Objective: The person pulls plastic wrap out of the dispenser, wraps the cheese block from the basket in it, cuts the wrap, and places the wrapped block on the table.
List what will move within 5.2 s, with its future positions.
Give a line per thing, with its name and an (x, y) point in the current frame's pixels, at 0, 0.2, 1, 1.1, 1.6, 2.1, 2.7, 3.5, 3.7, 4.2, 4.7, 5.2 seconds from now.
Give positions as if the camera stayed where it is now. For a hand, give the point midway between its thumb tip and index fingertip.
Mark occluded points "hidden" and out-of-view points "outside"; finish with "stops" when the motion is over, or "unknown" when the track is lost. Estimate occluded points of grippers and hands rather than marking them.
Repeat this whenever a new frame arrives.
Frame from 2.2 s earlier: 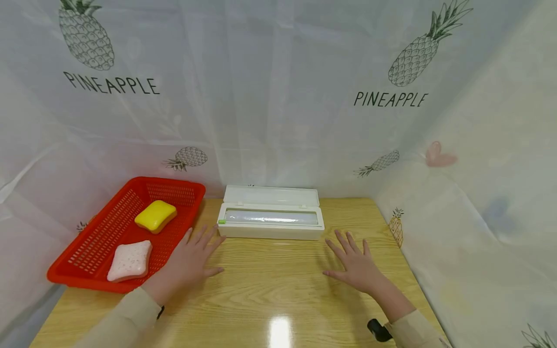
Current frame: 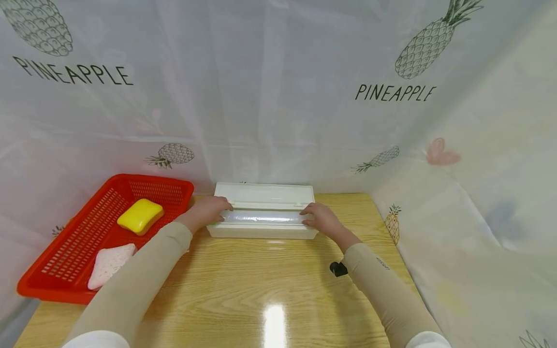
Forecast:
clear plastic wrap sheet: (264, 217) (264, 217) (265, 217) (264, 217) (265, 215) (264, 212) (265, 203) (267, 190) (268, 185) (270, 178) (272, 191) (271, 218)
left hand: (226, 219) (226, 220) (221, 219) (221, 218) (219, 213) (215, 210) (212, 192) (211, 165) (211, 153) (208, 132) (199, 149) (181, 202)
right hand: (303, 222) (304, 222) (306, 220) (307, 219) (310, 213) (314, 205) (320, 184) (331, 151) (335, 141) (347, 125) (365, 151) (377, 196)

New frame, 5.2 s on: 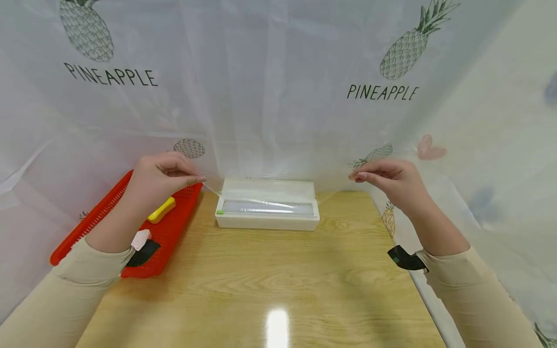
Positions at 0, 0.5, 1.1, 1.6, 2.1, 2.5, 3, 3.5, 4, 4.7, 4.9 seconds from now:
white plastic wrap dispenser: (268, 208) (268, 208) (268, 208) (268, 208) (268, 208) (268, 208) (267, 206) (268, 199) (271, 192) stops
clear plastic wrap sheet: (273, 193) (270, 214) (265, 257) (264, 262) (266, 266) (264, 272) (264, 272) (267, 264) (270, 251) stops
left hand: (200, 178) (191, 231) (198, 307) (204, 318) (210, 316) (211, 241) (221, 217) (227, 208) (231, 200) (224, 218) (223, 230)
right hand: (362, 176) (365, 222) (332, 291) (320, 301) (322, 298) (323, 249) (315, 229) (313, 219) (314, 211) (312, 237) (312, 248)

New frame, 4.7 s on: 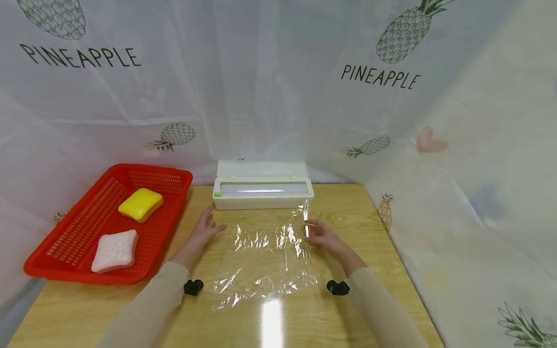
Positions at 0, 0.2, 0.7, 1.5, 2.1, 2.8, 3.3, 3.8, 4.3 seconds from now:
left hand: (216, 217) (215, 230) (212, 265) (216, 316) (217, 314) (213, 314) (213, 321) stops
right hand: (308, 233) (309, 245) (307, 268) (284, 298) (297, 291) (302, 292) (308, 294) (306, 303) (313, 302)

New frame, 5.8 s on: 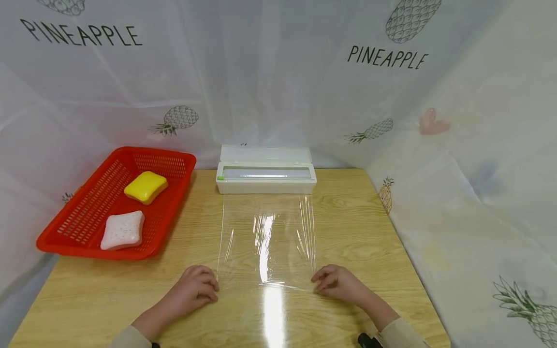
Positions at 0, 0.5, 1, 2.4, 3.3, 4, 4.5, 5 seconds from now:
pale pink speckled cheese block: (123, 230) (123, 230) (123, 230) (123, 230) (123, 230) (123, 230) (123, 230) (131, 222)
left hand: (215, 307) (214, 306) (209, 305) (222, 290) (198, 252) (147, 217) (134, 232) unknown
right hand: (319, 298) (321, 297) (324, 307) (319, 294) (322, 271) (278, 231) (258, 233) (256, 233)

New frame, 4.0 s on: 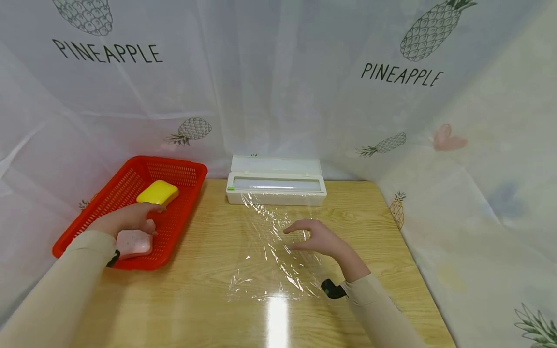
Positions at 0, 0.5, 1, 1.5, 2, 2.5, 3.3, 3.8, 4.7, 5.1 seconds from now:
pale pink speckled cheese block: (134, 241) (134, 241) (144, 232) (154, 222) (216, 234) (261, 258) (280, 251) stops
left hand: (159, 225) (145, 240) unknown
right hand: (288, 244) (268, 245) (266, 246) (269, 256) (290, 261) (277, 281) (296, 259) (296, 263) (326, 297) (330, 307)

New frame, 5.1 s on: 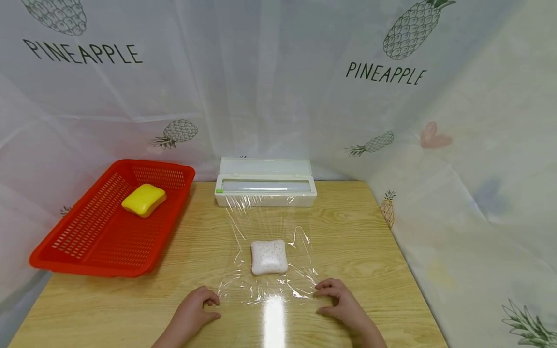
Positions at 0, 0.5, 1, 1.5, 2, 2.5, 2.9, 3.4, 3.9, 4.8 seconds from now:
clear plastic wrap sheet: (268, 248) (268, 248) (268, 248) (267, 249) (268, 248) (269, 243) (268, 235) stops
left hand: (219, 317) (218, 314) (215, 314) (215, 312) (216, 305) (218, 292) (217, 270) (220, 243) (223, 246) (228, 251)
right hand: (318, 309) (318, 308) (319, 304) (320, 303) (318, 303) (324, 291) (325, 268) (322, 246) (314, 250) (312, 253)

